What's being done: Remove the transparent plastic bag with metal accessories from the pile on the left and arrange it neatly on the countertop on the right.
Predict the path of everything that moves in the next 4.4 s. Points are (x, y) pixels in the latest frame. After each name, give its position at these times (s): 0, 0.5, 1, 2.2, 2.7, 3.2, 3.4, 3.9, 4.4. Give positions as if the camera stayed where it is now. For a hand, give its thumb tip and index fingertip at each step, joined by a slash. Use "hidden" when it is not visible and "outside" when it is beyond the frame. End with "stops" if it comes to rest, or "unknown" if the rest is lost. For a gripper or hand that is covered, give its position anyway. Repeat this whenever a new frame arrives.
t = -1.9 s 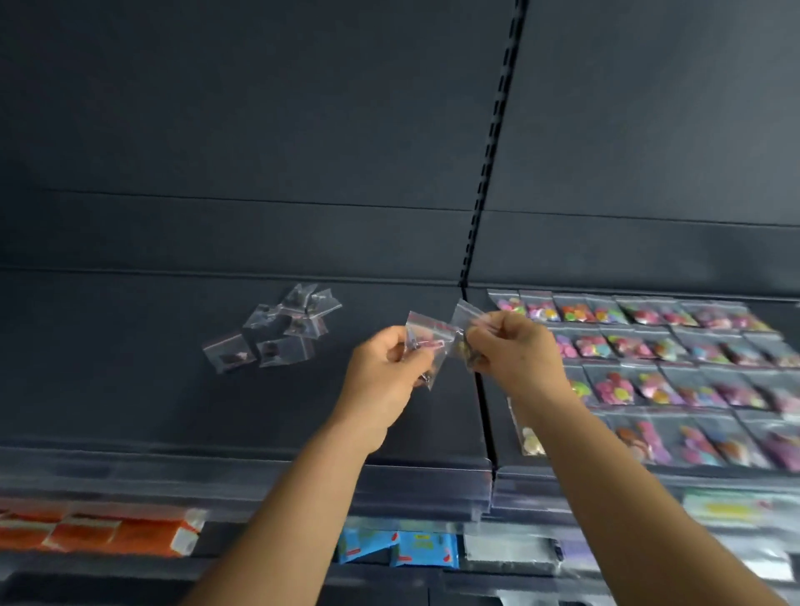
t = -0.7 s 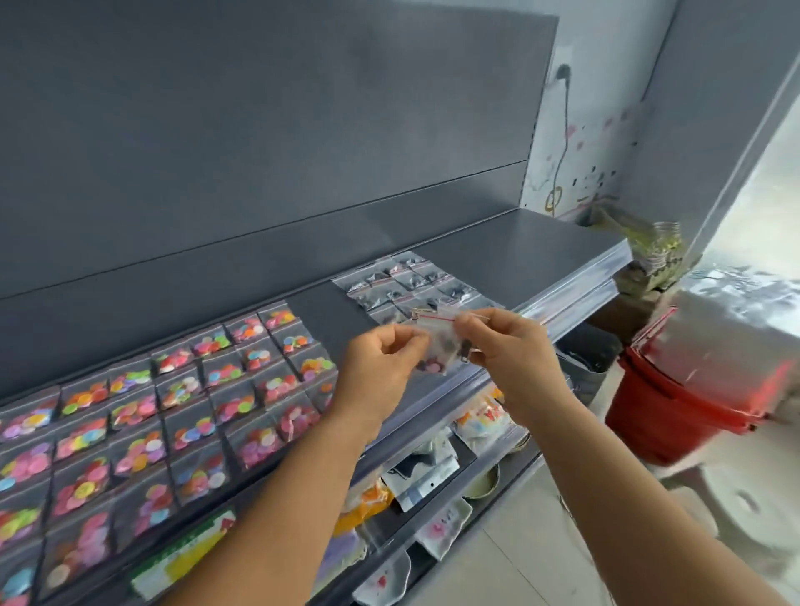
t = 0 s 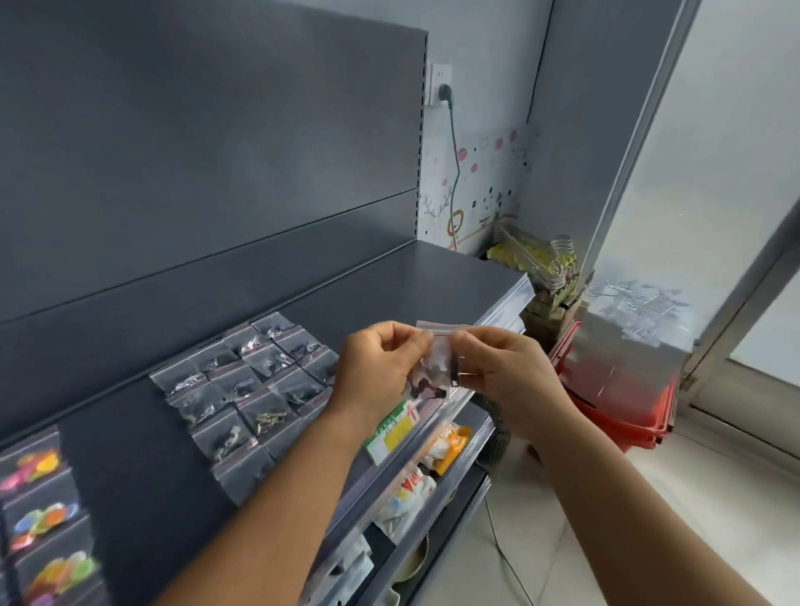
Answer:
clear zip bag with pink metal clips: (430, 365) (398, 310) (326, 304) (298, 306) stops
clear zip bag with yellow metal clips: (451, 356) (416, 299) (353, 290) (321, 295) (315, 296) stops
left hand: (428, 332)/(426, 344) (394, 284)/(394, 292) (318, 282)/(322, 287) (315, 309)/(309, 310) (303, 314)/(301, 316) (302, 302)/(275, 283) (280, 326)/(241, 302) outside unknown
right hand: (450, 334)/(441, 343) (413, 270)/(405, 282) (354, 275)/(351, 283) (330, 298)/(331, 307) (319, 295)/(318, 301) (309, 298)/(298, 286) (292, 327)/(273, 303) outside/(22, 538) unknown

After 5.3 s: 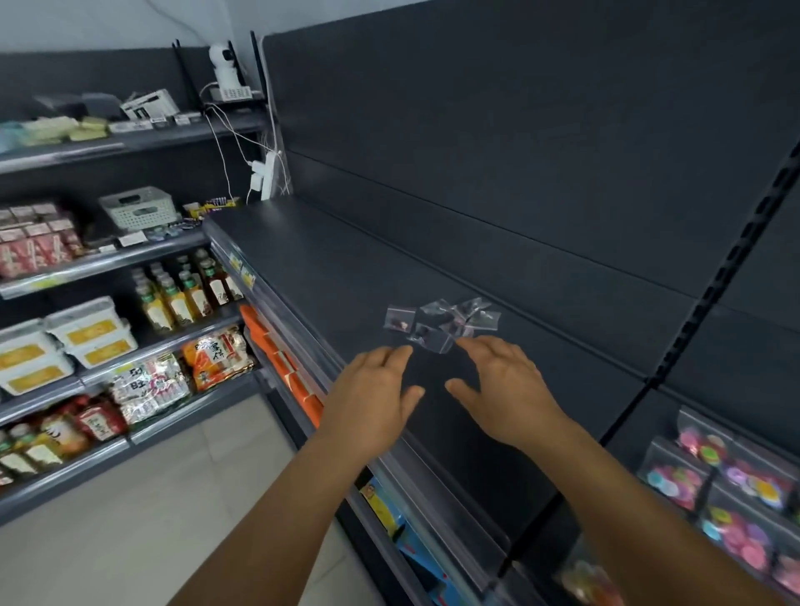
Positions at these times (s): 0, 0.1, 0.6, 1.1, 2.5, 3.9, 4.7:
clear zip bag with metal accessories: (400, 320) (400, 320) (400, 320) (416, 333) outside hidden hidden
clear zip bag with dark metal accessories: (431, 337) (431, 337) (431, 337) (439, 363) outside hidden hidden
left hand: (423, 378)/(410, 331) (417, 366)/(406, 323) (400, 339)/(409, 328) (407, 331)/(400, 323) outside unknown
right hand: (446, 376)/(460, 329) (444, 361)/(457, 321) (409, 356)/(416, 336) (434, 350)/(453, 353) unknown

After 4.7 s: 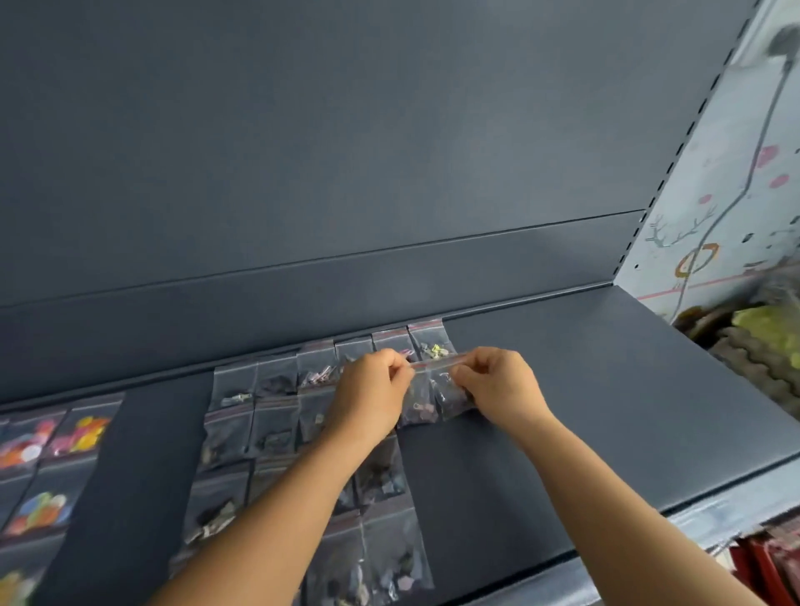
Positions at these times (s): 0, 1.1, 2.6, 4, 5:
left hand: (409, 365)/(414, 371) (411, 398)/(392, 352) unknown
right hand: (460, 371)/(454, 378) (428, 406)/(418, 363) unknown

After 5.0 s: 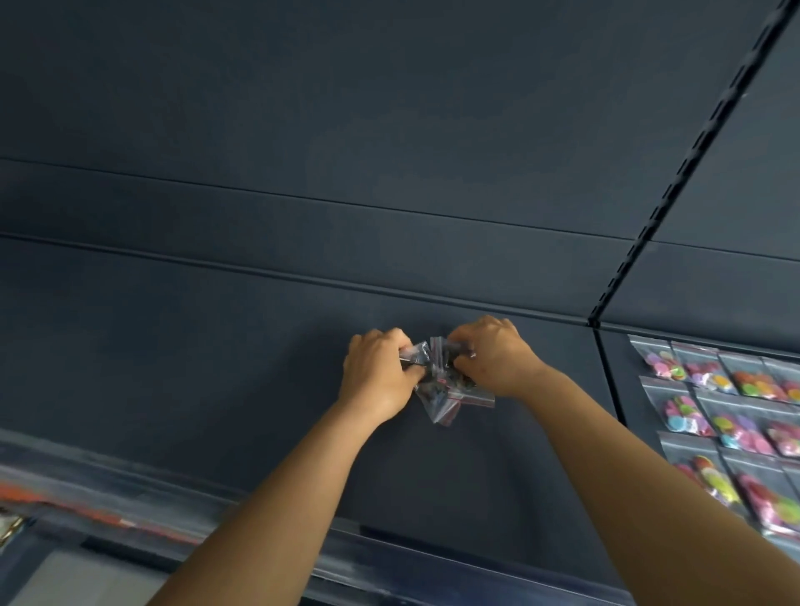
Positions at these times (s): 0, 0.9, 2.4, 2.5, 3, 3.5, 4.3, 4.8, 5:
clear zip bag with metal accessories: (415, 356) (648, 358) outside outside outside outside outside outside hidden
clear zip bag with dark metal accessories: (448, 354) outside hidden hidden hidden outside hidden hidden hidden
left hand: (423, 361)/(410, 352) (647, 353)/(676, 337) outside outside outside outside outside outside outside
right hand: (457, 359)/(445, 341) (681, 347)/(667, 351) outside outside outside outside outside outside outside

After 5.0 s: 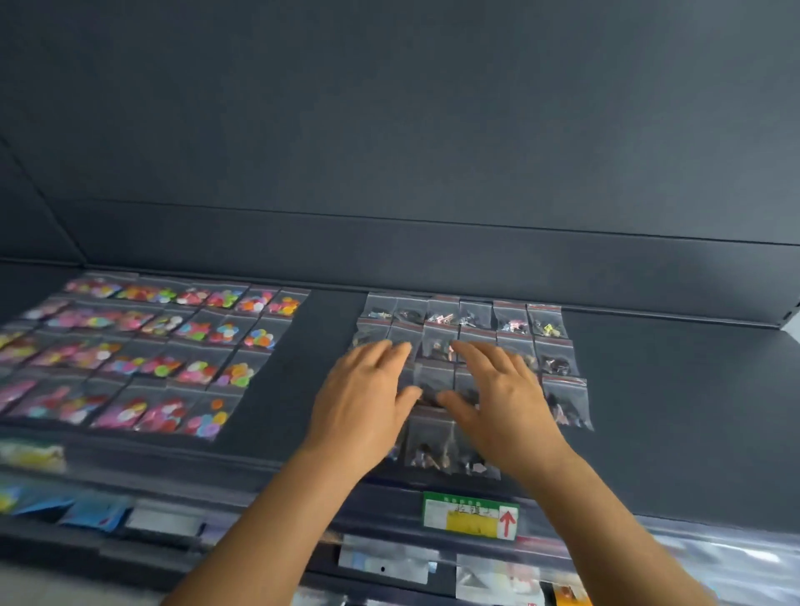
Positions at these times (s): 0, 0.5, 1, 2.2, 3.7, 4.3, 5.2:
clear zip bag with metal accessories: hidden outside outside outside outside (102, 400) (514, 577)
clear zip bag with dark metal accessories: hidden outside outside outside outside (77, 404) outside
left hand: (421, 371)/(409, 321) (86, 419)/(74, 357) outside outside outside (72, 388)/(86, 390) (518, 544)/(509, 555)
right hand: (437, 388)/(452, 333) (92, 425)/(122, 353) outside outside outside (27, 395)/(54, 400) (534, 585)/(527, 586)

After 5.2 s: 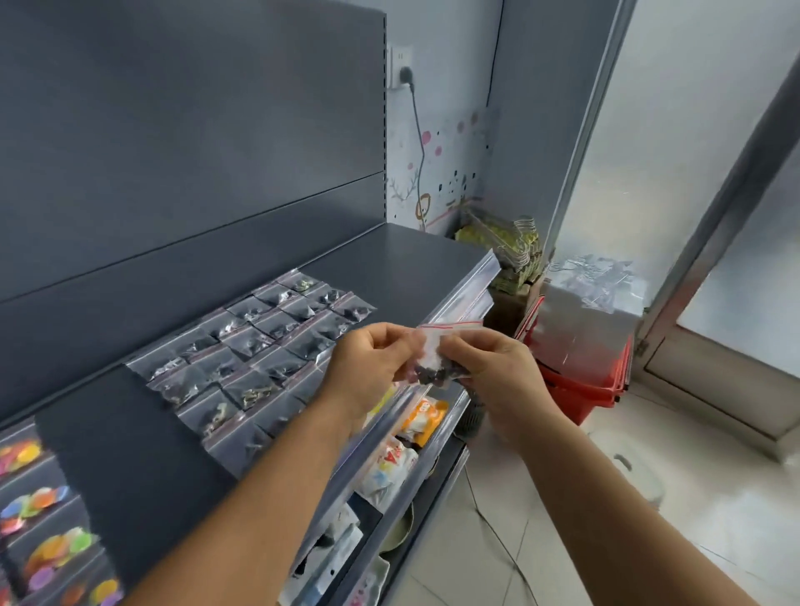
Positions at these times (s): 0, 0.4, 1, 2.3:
clear zip bag with metal accessories: (428, 356) (421, 301) (362, 300) (369, 338)
clear zip bag with dark metal accessories: (449, 354) (438, 296) (381, 287) (383, 323)
left hand: (421, 333)/(421, 344) (418, 281)/(420, 286) (349, 287)/(359, 288) (371, 329)/(361, 331)
right hand: (437, 340)/(436, 345) (428, 286)/(427, 290) (375, 278)/(378, 287) (385, 329)/(388, 332)

